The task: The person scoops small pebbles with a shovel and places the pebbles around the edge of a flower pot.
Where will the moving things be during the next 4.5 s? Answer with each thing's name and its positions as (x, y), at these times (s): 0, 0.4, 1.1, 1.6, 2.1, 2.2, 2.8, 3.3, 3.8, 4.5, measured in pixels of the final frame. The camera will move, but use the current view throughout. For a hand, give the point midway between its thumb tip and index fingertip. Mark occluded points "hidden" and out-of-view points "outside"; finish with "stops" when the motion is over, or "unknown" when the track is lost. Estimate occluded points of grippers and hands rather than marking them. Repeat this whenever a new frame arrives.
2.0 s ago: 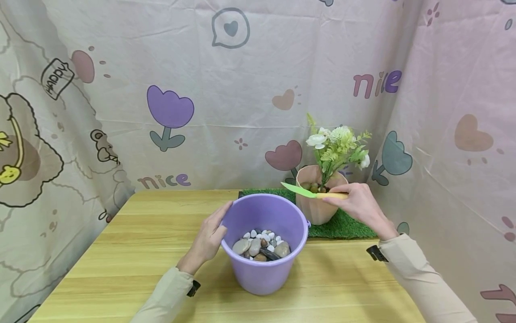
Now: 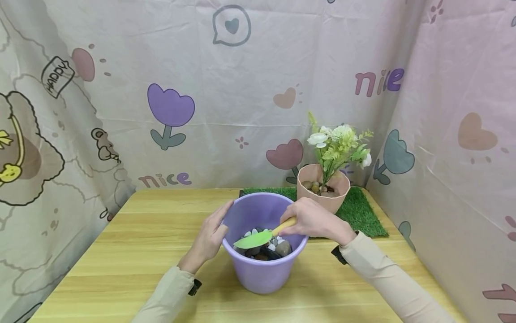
green shovel with yellow handle: (264, 237) (269, 242) (265, 235) (264, 229) (271, 227) (269, 226) (273, 233) (266, 228) (265, 223) (273, 210)
flat light gray pebble: (243, 245) (243, 245) (243, 242) (241, 230) (251, 240) (249, 241) (248, 238) (245, 235) (243, 225) (255, 209)
right hand: (276, 234) (276, 237) (271, 229) (273, 224) (277, 222) (277, 222) (278, 228) (273, 227) (275, 222) (285, 212)

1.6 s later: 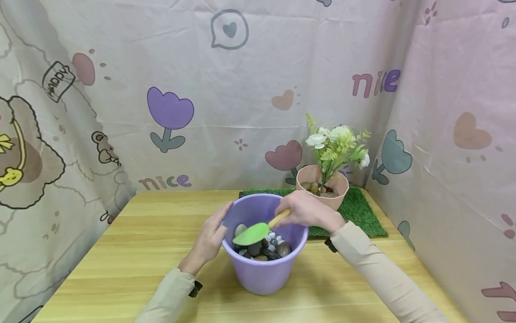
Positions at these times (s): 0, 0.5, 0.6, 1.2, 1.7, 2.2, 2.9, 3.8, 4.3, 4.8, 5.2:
green shovel with yellow handle: (263, 230) (270, 227) (268, 227) (272, 233) (265, 228) (264, 223) (272, 210) stops
flat light gray pebble: (240, 231) (250, 240) (249, 241) (247, 238) (245, 235) (242, 226) (254, 210) stops
right hand: (272, 224) (276, 222) (276, 222) (277, 229) (272, 227) (274, 222) (284, 212) (291, 213) stops

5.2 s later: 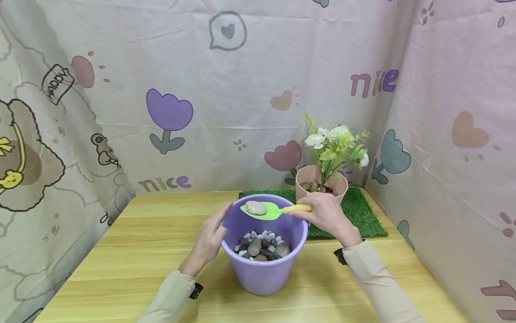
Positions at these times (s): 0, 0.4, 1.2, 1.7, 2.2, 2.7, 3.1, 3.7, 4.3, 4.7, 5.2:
green shovel with yellow handle: (275, 211) (276, 210) (306, 193) (325, 191) (329, 195) (331, 194) (325, 195) (305, 199) (282, 211) (277, 222) (277, 236)
flat light gray pebble: (256, 208) (256, 207) (288, 187) (309, 183) hidden hidden hidden hidden hidden hidden hidden
right hand: (290, 216) (291, 217) (323, 199) (339, 200) (343, 210) (344, 207) (336, 205) (319, 206) (297, 215) (290, 222) (289, 229)

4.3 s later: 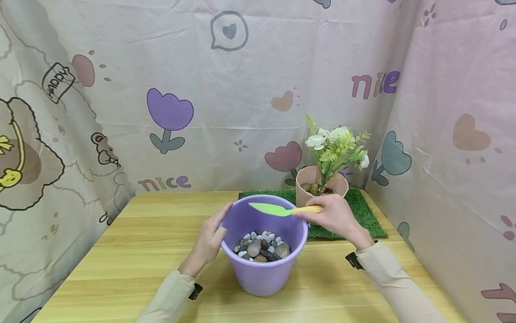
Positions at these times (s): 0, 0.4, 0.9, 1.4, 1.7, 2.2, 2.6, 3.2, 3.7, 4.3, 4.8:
green shovel with yellow handle: (282, 212) (277, 223) (277, 237) (277, 244) (273, 238) (272, 236) (269, 227) (268, 223) (270, 214) stops
plump oval gray pebble: (254, 249) (254, 249) (254, 249) (254, 249) (252, 238) (250, 234) (252, 228) (249, 223) (250, 211) stops
right hand: (297, 216) (291, 223) (289, 230) (290, 234) (283, 233) (279, 231) (275, 226) (276, 225) (280, 217) stops

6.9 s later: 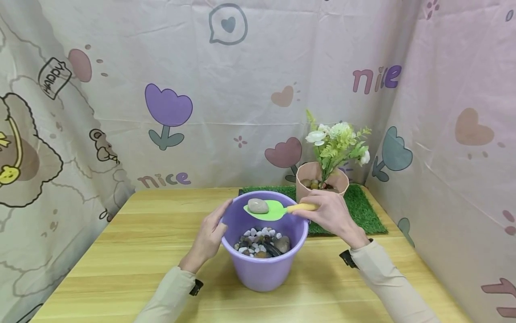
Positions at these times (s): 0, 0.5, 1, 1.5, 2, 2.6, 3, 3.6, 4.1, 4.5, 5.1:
green shovel with yellow handle: (278, 210) (282, 210) (290, 206) (299, 202) (306, 196) (320, 184) (327, 183) (325, 187) (329, 184) (328, 182) (303, 184)
plump oval gray pebble: (258, 206) (261, 206) (267, 201) (276, 195) (286, 190) (303, 175) (311, 176) (307, 186) hidden hidden hidden
right hand: (291, 214) (296, 214) (304, 209) (314, 205) (320, 200) (331, 189) (336, 190) (332, 190) (339, 188) (338, 190) (317, 193)

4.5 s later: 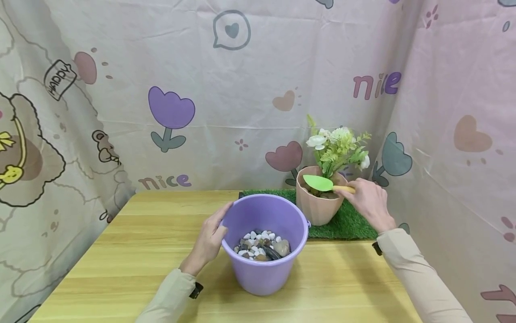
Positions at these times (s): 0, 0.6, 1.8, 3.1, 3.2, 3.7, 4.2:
green shovel with yellow handle: (328, 186) (303, 187) (281, 229) (285, 235) (288, 237) (286, 235) (282, 228)
tan rounded pebble: (282, 247) (282, 247) (282, 247) hidden hidden hidden (266, 226)
right hand: (338, 194) (317, 196) (285, 221) (286, 220) (285, 222) (281, 224) (285, 224)

